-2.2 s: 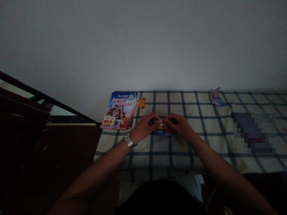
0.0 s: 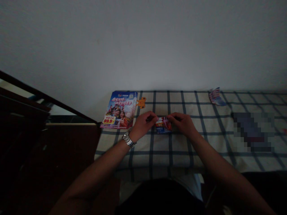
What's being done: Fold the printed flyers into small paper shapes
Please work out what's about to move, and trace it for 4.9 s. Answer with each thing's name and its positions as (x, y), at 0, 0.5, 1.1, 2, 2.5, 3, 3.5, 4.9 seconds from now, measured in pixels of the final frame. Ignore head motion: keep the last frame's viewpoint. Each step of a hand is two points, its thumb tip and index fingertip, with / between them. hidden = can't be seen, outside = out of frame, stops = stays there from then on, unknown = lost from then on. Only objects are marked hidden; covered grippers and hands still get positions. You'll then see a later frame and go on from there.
left hand: (159, 118)/(157, 120) (158, 120)/(158, 119) (154, 118)/(155, 116) (159, 123)/(161, 116) stops
right hand: (168, 117)/(167, 119) (167, 117)/(165, 117) (167, 120)/(167, 115) (167, 121)/(166, 116) (165, 122)/(164, 112) (164, 122)/(163, 112) (164, 121)/(162, 114) (163, 121)/(158, 116)

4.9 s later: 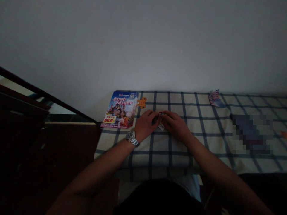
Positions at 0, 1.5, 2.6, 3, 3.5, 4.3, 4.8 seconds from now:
small folded printed flyer paper: (161, 121) (162, 121) (162, 121) (163, 118) stops
left hand: (158, 120)/(159, 117) (161, 122)/(161, 118) (161, 122)/(162, 115) (156, 119)/(157, 117) (156, 120)/(158, 119) (159, 125)/(162, 120) (161, 127)/(164, 120)
right hand: (163, 122)/(158, 116) (168, 117)/(166, 114) (167, 119)/(167, 115) (169, 118)/(170, 113) (168, 119)/(169, 114) (169, 122)/(166, 116) (170, 118)/(169, 113)

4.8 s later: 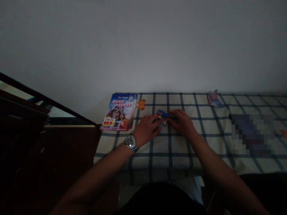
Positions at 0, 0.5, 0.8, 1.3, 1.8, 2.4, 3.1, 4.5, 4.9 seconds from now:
small folded printed flyer paper: (162, 117) (163, 120) (162, 122) (161, 124) stops
left hand: (160, 128)/(164, 121) (161, 127)/(162, 122) (161, 126)/(161, 121) (160, 124)/(159, 121) (160, 125)/(159, 121) (158, 122)/(159, 118) (158, 121)/(159, 117) (161, 124)/(161, 119) (161, 124)/(161, 121)
right hand: (169, 119)/(168, 114) (167, 121)/(166, 116) (166, 123)/(164, 118) (166, 122)/(164, 117) (163, 125)/(163, 117) (163, 124)/(162, 118) (165, 123)/(161, 118) stops

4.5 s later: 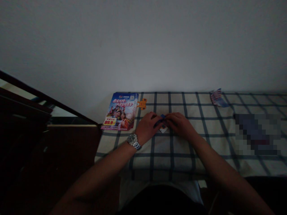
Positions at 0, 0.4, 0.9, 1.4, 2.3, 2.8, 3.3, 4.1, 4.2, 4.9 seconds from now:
small folded printed flyer paper: (163, 124) (163, 124) (163, 125) (164, 125) (162, 121) (161, 123) (161, 124) (161, 130) (161, 129) (163, 128)
left hand: (162, 124)/(162, 119) (162, 124)/(162, 121) (161, 124)/(161, 119) (163, 125)/(163, 120) (157, 116)/(157, 117) (157, 116)/(157, 117) (157, 117)/(156, 118) (162, 122)/(161, 123) stops
right hand: (168, 122)/(164, 120) (167, 122)/(163, 119) (168, 121)/(164, 116) (169, 120)/(167, 117) (168, 120)/(171, 118) (168, 120)/(168, 119) (168, 120)/(169, 123) (165, 125)/(164, 124) (166, 124)/(165, 124) (167, 122)/(166, 121)

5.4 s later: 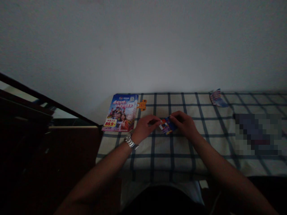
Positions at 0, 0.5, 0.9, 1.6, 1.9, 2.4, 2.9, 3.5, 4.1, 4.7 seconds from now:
small folded printed flyer paper: (167, 125) (165, 123) (163, 123) (162, 124) (163, 121) (163, 119) (161, 118) (161, 119) (162, 122) (162, 123)
left hand: (162, 123)/(161, 123) (160, 121)/(159, 122) (160, 121)/(158, 121) (160, 121)/(159, 120) (164, 129)/(166, 127) (159, 127)/(164, 123) (159, 125)/(161, 122) (160, 126)/(161, 124) (161, 127)/(160, 124) (160, 123)/(159, 121)
right hand: (170, 118)/(171, 119) (170, 118)/(169, 116) (170, 121)/(166, 115) (167, 124)/(161, 119) (169, 121)/(164, 118) (170, 121)/(166, 118) (169, 122)/(165, 120) (167, 125)/(164, 123) (168, 124)/(166, 124) (167, 121)/(166, 122)

